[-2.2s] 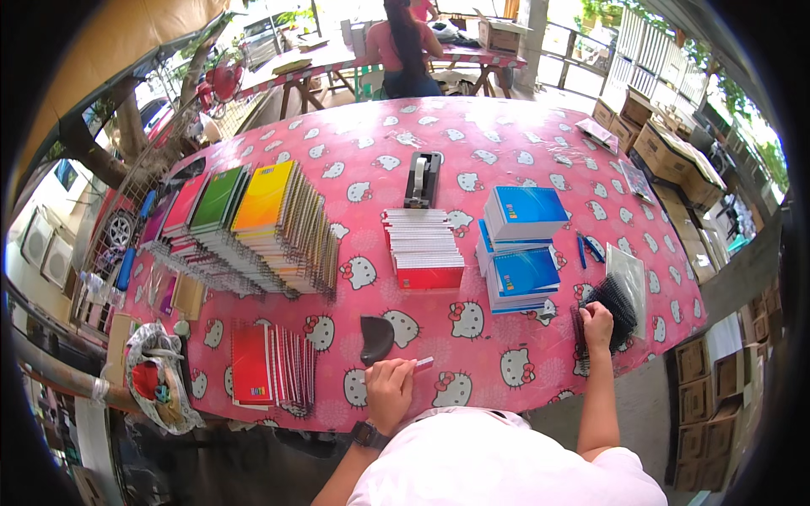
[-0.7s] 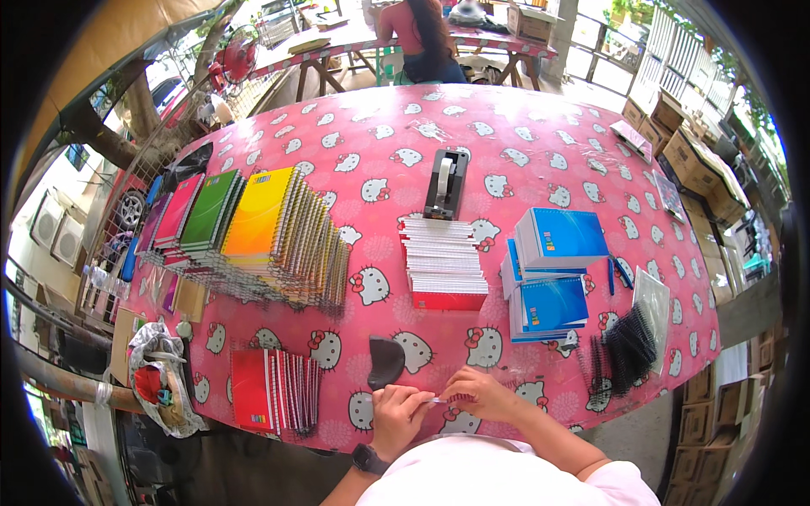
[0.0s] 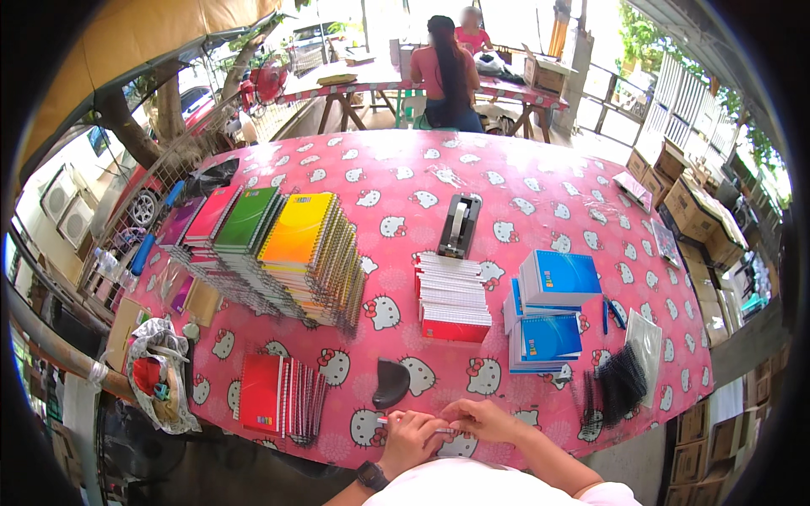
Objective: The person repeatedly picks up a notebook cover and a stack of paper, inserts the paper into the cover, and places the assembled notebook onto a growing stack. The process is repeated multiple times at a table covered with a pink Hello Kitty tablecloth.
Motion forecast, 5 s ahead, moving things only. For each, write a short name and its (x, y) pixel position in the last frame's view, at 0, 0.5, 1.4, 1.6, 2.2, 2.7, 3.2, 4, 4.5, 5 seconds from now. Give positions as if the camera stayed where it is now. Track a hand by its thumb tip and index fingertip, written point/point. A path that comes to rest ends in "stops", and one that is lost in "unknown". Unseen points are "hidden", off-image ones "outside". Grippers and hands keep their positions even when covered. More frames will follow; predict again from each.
black rubber pad: (391, 382) (388, 386) (460, 378) (480, 378) (466, 395) (467, 394) (457, 427) (438, 422) (430, 417) (424, 404)
black spiral coil: (463, 430) hidden hidden hidden (482, 449) (476, 454) (474, 446) (440, 436) (435, 427) (425, 424)
left hand: (442, 436)/(444, 425) (446, 439)/(452, 427) (456, 447)/(454, 434) (454, 454)/(453, 441) (446, 443)/(451, 431) (434, 441)/(432, 430) (428, 438)/(425, 428) (396, 418)/(387, 400) (393, 414)/(393, 401) (389, 415)/(391, 403)
right hand: (450, 427)/(447, 412) (405, 390)/(405, 371) (480, 381)/(487, 361) (495, 386)/(509, 366) (472, 406)/(479, 378) (458, 408)/(476, 381) (467, 433)/(456, 425) (445, 425)/(435, 417) (437, 417)/(428, 410) (422, 411)/(418, 394)

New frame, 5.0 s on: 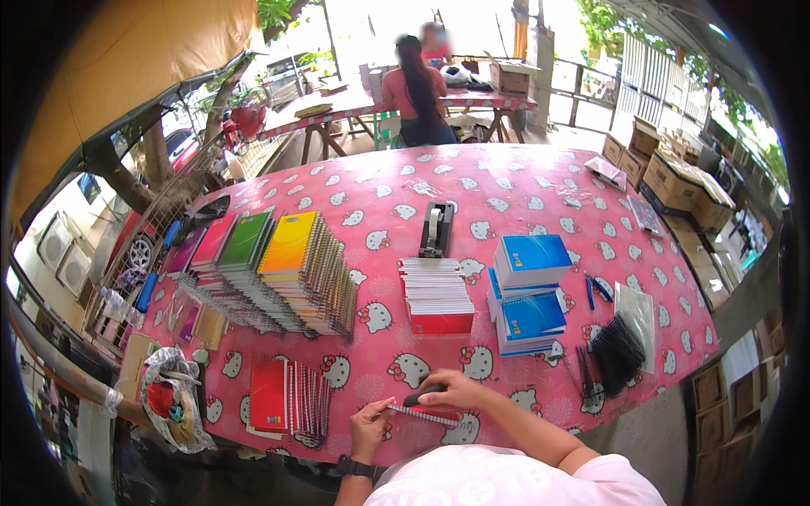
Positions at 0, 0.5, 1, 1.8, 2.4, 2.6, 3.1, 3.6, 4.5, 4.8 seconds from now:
black rubber pad: (423, 396) (445, 373) (445, 373) (445, 373) (445, 382) (438, 376) (449, 371) stops
red notebook: (421, 415) (422, 410) (420, 415) (433, 427) (265, 407) hidden hidden hidden hidden hidden
black spiral coil: (427, 416) (425, 403) (424, 408) (426, 412) (269, 417) hidden hidden hidden hidden hidden
left hand: (392, 412)/(393, 400) (407, 404)/(406, 396) (404, 408)/(405, 402) (416, 416)/(412, 411) (235, 378)/(236, 372) (274, 375)/(254, 342) (305, 364)/(279, 329) (370, 355)/(362, 361) (428, 386)/(426, 381) (436, 417)/(428, 404)
right hand: (421, 402)/(417, 389) (419, 410)/(416, 395) (417, 409)/(416, 398) (418, 417)/(422, 407) (448, 398)/(444, 381) (438, 406)/(437, 396) (499, 404)/(504, 393) (489, 407)/(498, 388) (490, 406)/(502, 390) (517, 409)/(524, 399)

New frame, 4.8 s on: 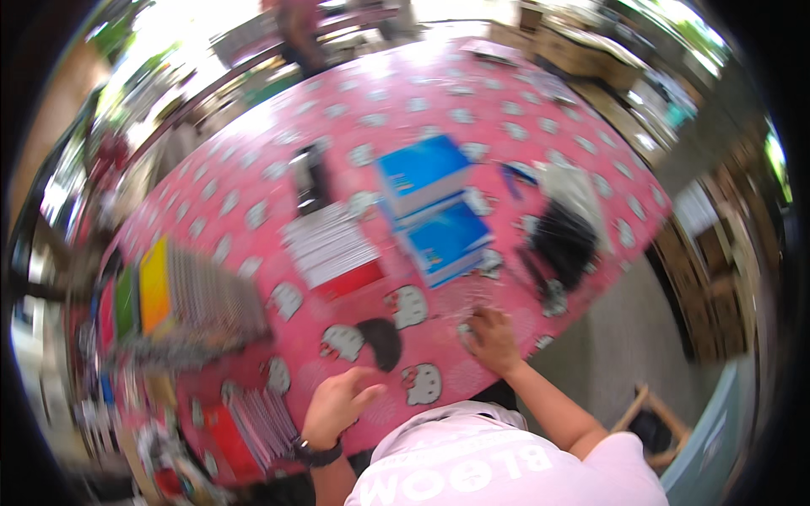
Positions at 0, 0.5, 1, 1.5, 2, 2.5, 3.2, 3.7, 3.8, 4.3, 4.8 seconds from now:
red notebook: hidden (333, 288) (362, 392) (364, 367) (374, 389) (374, 385) (371, 380) (364, 389) (366, 389) (365, 381) (365, 382)
black spiral coil: hidden hidden hidden hidden hidden (524, 259) (443, 345) (412, 384) (411, 379) (421, 341) (416, 354)
left hand: (383, 391)/(370, 377) (372, 410)/(353, 387) (362, 393)/(348, 380) (354, 380)/(337, 366) (392, 381)/(397, 359) (396, 379)/(401, 361) (392, 373)/(389, 358) (386, 374)/(374, 360) (383, 376)/(376, 367) (386, 372)/(382, 369) (389, 375)/(385, 372)
right hand: (468, 334)/(470, 322) (340, 274)/(335, 266) (381, 379)/(375, 377) (393, 357)/(385, 351) (498, 272)/(506, 266) (531, 270)/(536, 265) (425, 359)/(417, 325) (398, 380)/(388, 350) (403, 379)/(392, 349) (417, 350)/(403, 342) (415, 359)/(399, 357)

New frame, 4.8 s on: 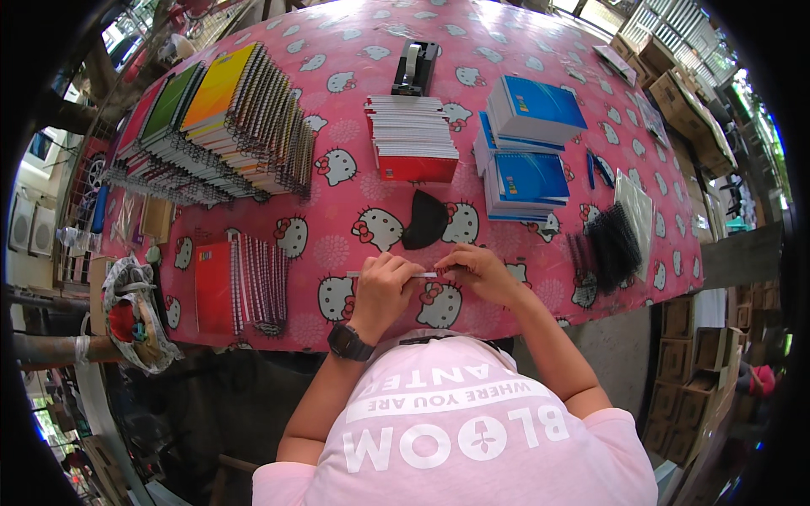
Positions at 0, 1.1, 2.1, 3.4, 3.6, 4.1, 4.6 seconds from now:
black rubber pad: (425, 220) (425, 220) (423, 231) (417, 279) (407, 275) (418, 272) (411, 272)
red notebook: (394, 275) (396, 279) (401, 283) (387, 276) (374, 278) (392, 285) (403, 284)
black spiral coil: (456, 272) (444, 277) (443, 295) (417, 290) (405, 288) (415, 287) (416, 286)
left hand: (420, 279)/(419, 273) (431, 283)/(427, 273) (434, 296)/(423, 282) (407, 277)/(407, 263) (379, 272)/(373, 259) (369, 286)/(366, 273) (371, 286)/(370, 272)
right hand: (451, 276)/(439, 266) (445, 278)/(437, 263) (419, 253)/(417, 217) (417, 273)/(410, 274) (405, 276)/(397, 269) (424, 276)/(410, 266) (418, 278)/(404, 271)

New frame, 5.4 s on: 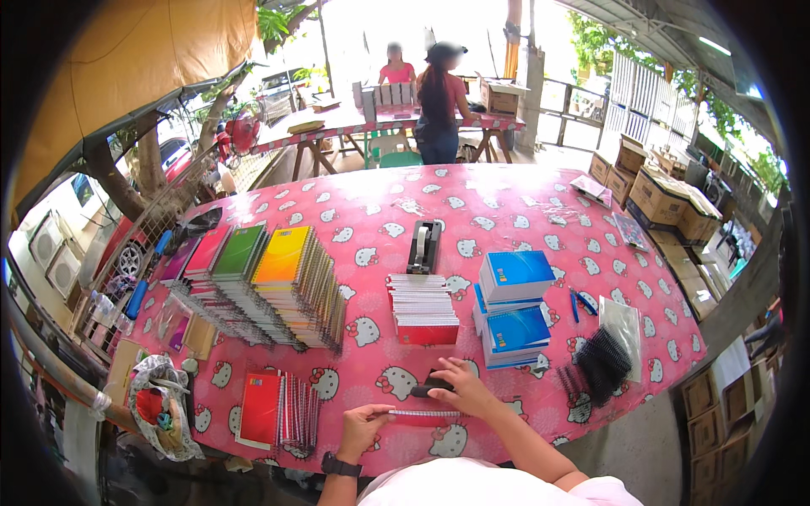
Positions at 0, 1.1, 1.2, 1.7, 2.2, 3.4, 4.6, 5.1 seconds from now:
red notebook: (418, 417) (418, 425) (421, 428) (417, 432) (313, 403) (266, 409) stops
red notebook: hidden hidden hidden hidden hidden hidden (414, 331) (413, 429)
black spiral coil: (423, 414) (417, 412) (417, 414) (410, 411) (303, 384) (286, 409) stops
left hand: (392, 417)/(391, 408) (405, 413)/(408, 408) (406, 413)/(409, 408) (420, 408)/(410, 402) (281, 398)/(278, 391) (241, 425)/(244, 425) (353, 409)/(336, 393) (407, 432)/(409, 423)
right hand: (427, 400)/(432, 378) (410, 417)/(416, 405) (411, 416)/(418, 406) (420, 406)/(421, 401) (404, 371)/(400, 355) (284, 370)/(284, 370) (430, 333)/(429, 329) (535, 373)/(544, 361)

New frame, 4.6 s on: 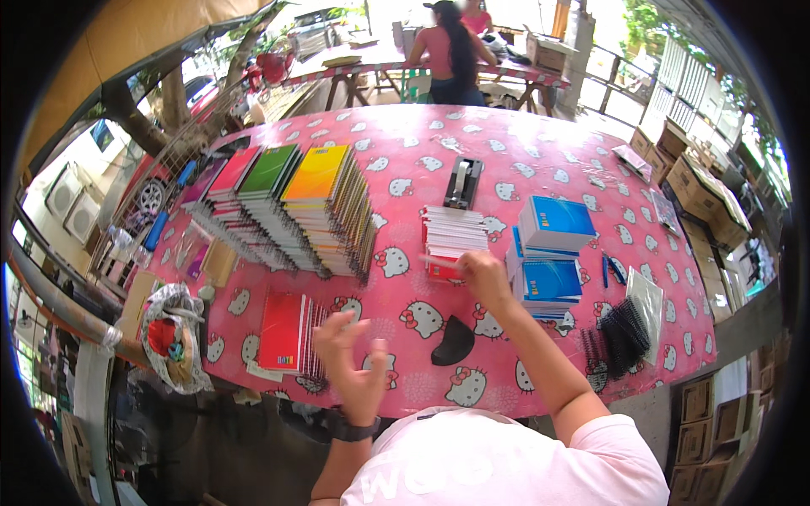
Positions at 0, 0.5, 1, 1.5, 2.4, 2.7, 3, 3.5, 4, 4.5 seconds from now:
black rubber pad: (453, 342) (453, 342) (453, 342) (453, 342) (453, 342) (453, 342) (453, 342) (453, 342) (449, 334) (462, 362)
red notebook: (445, 267) (432, 370) (431, 360) (440, 363) (434, 363) (433, 364) (435, 363) (431, 364) (432, 364) (435, 370)
black spiral coil: hidden hidden (585, 340) (606, 318) (481, 360) (479, 364) (477, 363) (478, 364) (488, 374) (487, 388)
left hand: (377, 342)/(362, 323) (425, 373)/(429, 364) (438, 365)/(439, 358) (444, 364)/(445, 354) (450, 367)/(446, 360) (448, 367)/(444, 360) (453, 367)/(450, 358) (458, 376)/(458, 368) (462, 374)/(459, 365) (439, 375)/(435, 368)
right hand: (461, 270)/(461, 266) (559, 331)/(569, 320) (582, 336)/(588, 334) (614, 311)/(618, 292) (478, 361)/(469, 356) (476, 367)/(467, 362) (473, 365)/(465, 344) (474, 361)/(462, 340) (450, 357)/(437, 329) (475, 367)/(463, 362)

